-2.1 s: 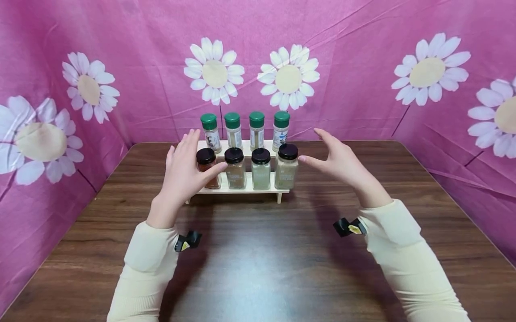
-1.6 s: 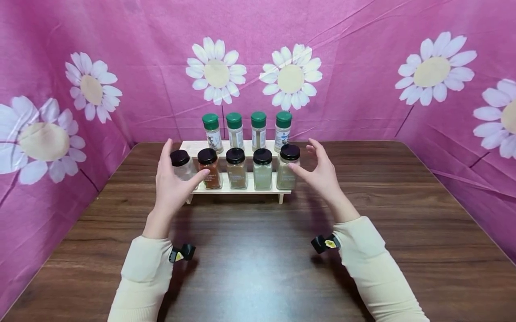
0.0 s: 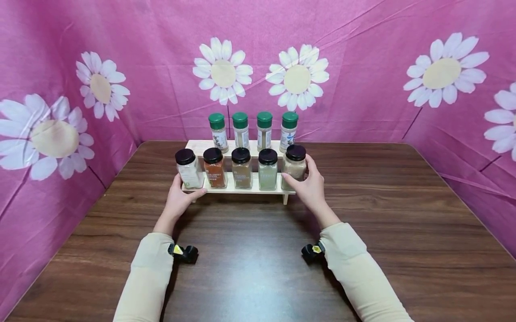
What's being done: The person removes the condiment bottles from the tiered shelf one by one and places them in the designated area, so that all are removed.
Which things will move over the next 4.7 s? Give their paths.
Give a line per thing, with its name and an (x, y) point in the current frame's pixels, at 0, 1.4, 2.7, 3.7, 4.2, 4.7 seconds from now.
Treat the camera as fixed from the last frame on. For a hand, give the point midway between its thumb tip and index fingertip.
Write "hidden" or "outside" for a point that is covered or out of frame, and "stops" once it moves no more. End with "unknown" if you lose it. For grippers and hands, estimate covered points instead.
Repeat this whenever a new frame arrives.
black-lidded jar of beige spice: (293, 167) (304, 169) (307, 153) (302, 148) stops
right hand: (298, 164) (309, 167) (312, 149) (307, 144) stops

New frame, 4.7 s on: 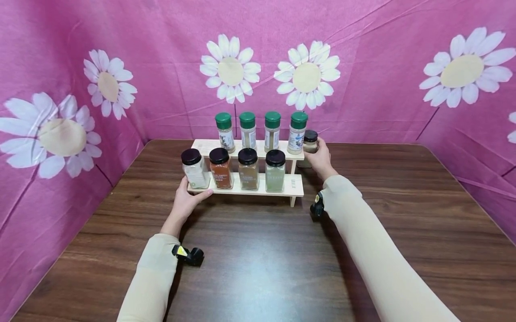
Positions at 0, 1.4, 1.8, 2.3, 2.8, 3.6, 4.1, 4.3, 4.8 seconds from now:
right hand: (314, 144) (327, 150) (329, 157) (328, 163) (321, 168) (290, 174) (279, 172) stops

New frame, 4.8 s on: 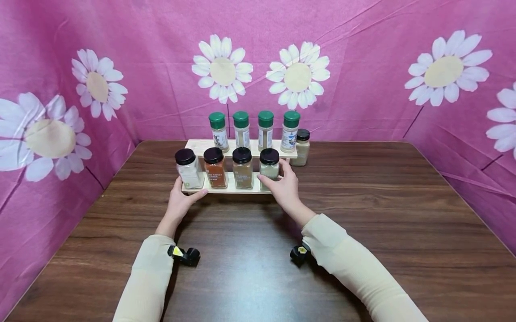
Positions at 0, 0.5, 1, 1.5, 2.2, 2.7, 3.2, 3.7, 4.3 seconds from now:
black-lidded jar of pale green spice: (269, 169) (273, 167) (287, 170) (310, 173) (332, 173) (338, 168) (339, 160) (337, 154) (333, 150)
right hand: (271, 167) (274, 167) (289, 168) (312, 172) (334, 173) (342, 167) (342, 158) (341, 153) (338, 148)

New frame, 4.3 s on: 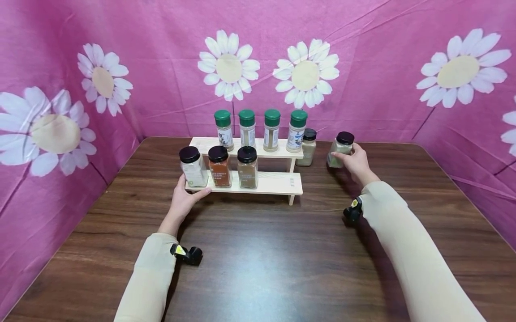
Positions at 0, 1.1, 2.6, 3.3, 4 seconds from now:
right hand: (345, 148) (340, 147) (349, 145) (357, 147) (353, 162)

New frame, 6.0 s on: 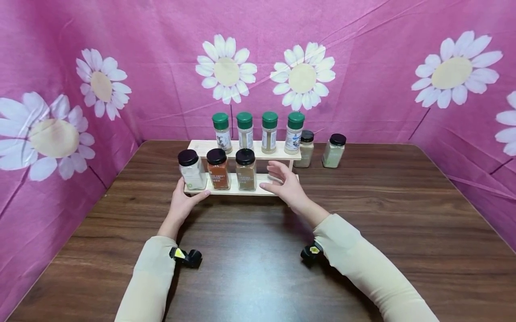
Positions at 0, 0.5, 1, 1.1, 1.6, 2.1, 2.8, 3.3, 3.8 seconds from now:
black-lidded jar of brown spice: (246, 169) (246, 169) (246, 169) (246, 169) (246, 170) (254, 172) (282, 176) (305, 175) (328, 174)
right hand: (270, 174) (257, 173) (251, 171) (251, 171) (251, 171) (259, 173) (290, 177) (313, 177) (335, 176)

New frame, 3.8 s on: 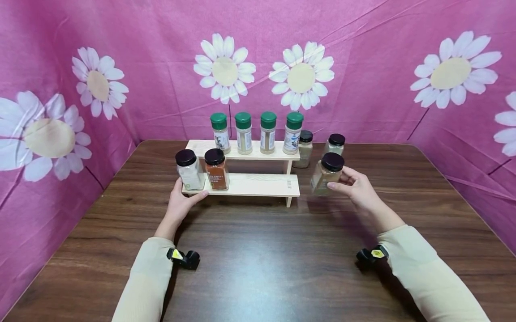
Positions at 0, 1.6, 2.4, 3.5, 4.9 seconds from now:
black-lidded jar of brown spice: (327, 174) hidden (363, 154) stops

